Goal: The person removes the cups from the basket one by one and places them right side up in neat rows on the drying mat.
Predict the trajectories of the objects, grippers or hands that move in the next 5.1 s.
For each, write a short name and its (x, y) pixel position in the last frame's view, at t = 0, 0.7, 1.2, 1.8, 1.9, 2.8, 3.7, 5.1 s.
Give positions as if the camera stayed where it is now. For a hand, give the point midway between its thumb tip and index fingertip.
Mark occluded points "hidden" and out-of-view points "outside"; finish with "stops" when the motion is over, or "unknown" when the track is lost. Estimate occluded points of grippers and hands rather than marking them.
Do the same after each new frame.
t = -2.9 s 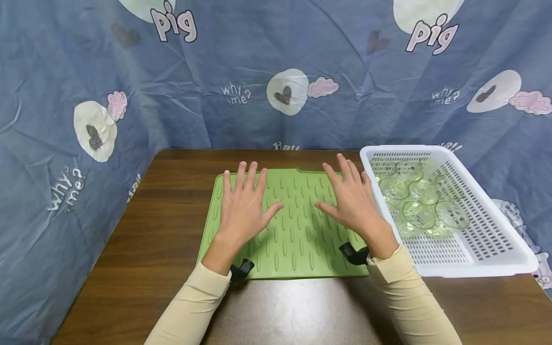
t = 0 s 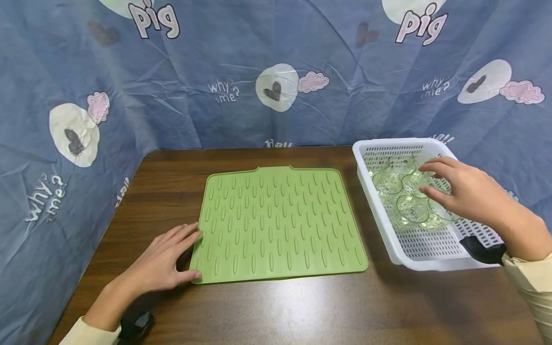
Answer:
green glass cup: (439, 210) (439, 210) (439, 210) (439, 210) (439, 210) (439, 210) (440, 209) (477, 197)
right hand: (410, 180) (435, 184) (442, 191) (445, 208) (444, 207) (431, 205) (427, 206) (459, 193)

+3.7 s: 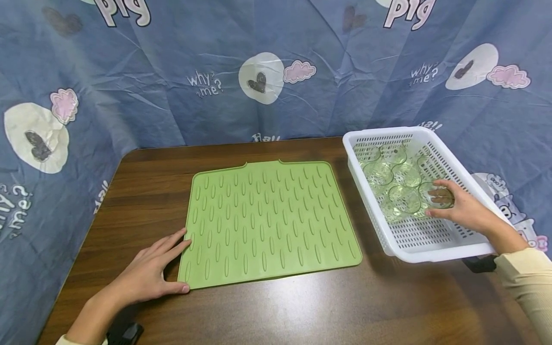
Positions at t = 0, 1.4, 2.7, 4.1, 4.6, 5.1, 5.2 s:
green glass cup: (431, 199) (469, 187) (399, 156) (327, 162) (293, 172) (258, 171) (254, 171)
right hand: (418, 197) (451, 183) (385, 153) (316, 161) (282, 170) (247, 168) (243, 169)

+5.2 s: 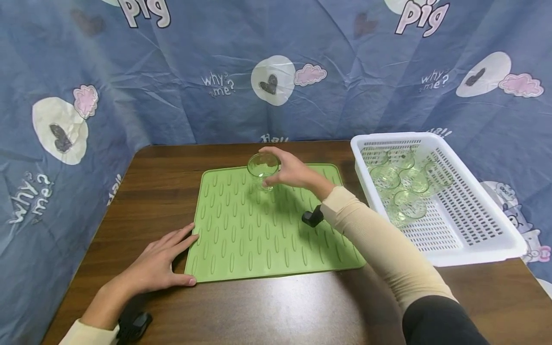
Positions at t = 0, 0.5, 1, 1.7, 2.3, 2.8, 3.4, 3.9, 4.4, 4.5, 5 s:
green glass cup: (263, 170) (248, 168) (232, 170) (219, 176) stops
right hand: (252, 168) (239, 163) (226, 167) (212, 170) (211, 174) (216, 172) (284, 113) (310, 113) (338, 121) (345, 123) (384, 136)

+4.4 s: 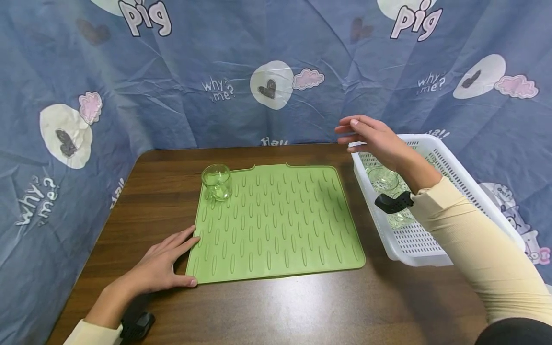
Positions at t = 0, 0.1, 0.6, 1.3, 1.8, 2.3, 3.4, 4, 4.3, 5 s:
right hand: (334, 124) (341, 126) (380, 138) (433, 167) (432, 191) (423, 198) (399, 201) (391, 208) stops

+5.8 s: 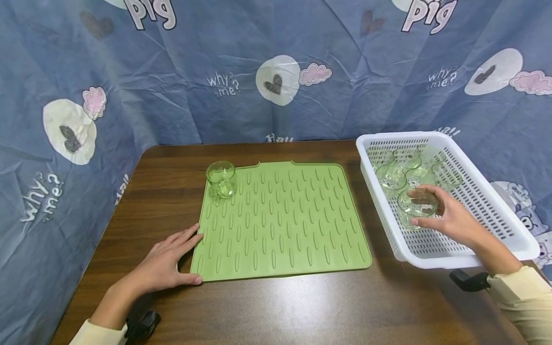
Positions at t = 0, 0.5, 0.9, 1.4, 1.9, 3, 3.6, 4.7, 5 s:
green glass cup: (417, 207) (428, 203) (433, 191) (425, 175) (399, 163) (331, 156) (294, 157) (258, 174) (255, 175)
right hand: (400, 206) (411, 202) (417, 189) (408, 172) (386, 157) (319, 153) (281, 151) (246, 168) (243, 168)

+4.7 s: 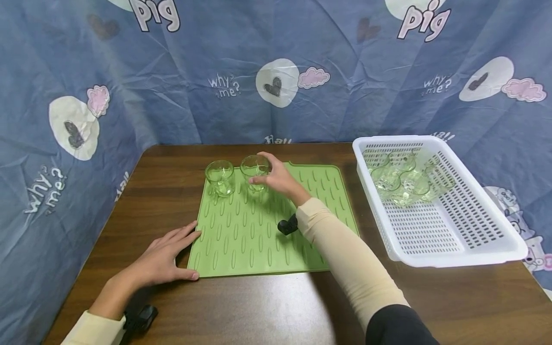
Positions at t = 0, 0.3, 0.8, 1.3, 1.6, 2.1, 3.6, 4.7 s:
right hand: (244, 167) (242, 168) (243, 170) (244, 171) (242, 170) (248, 160) (374, 149) (417, 152)

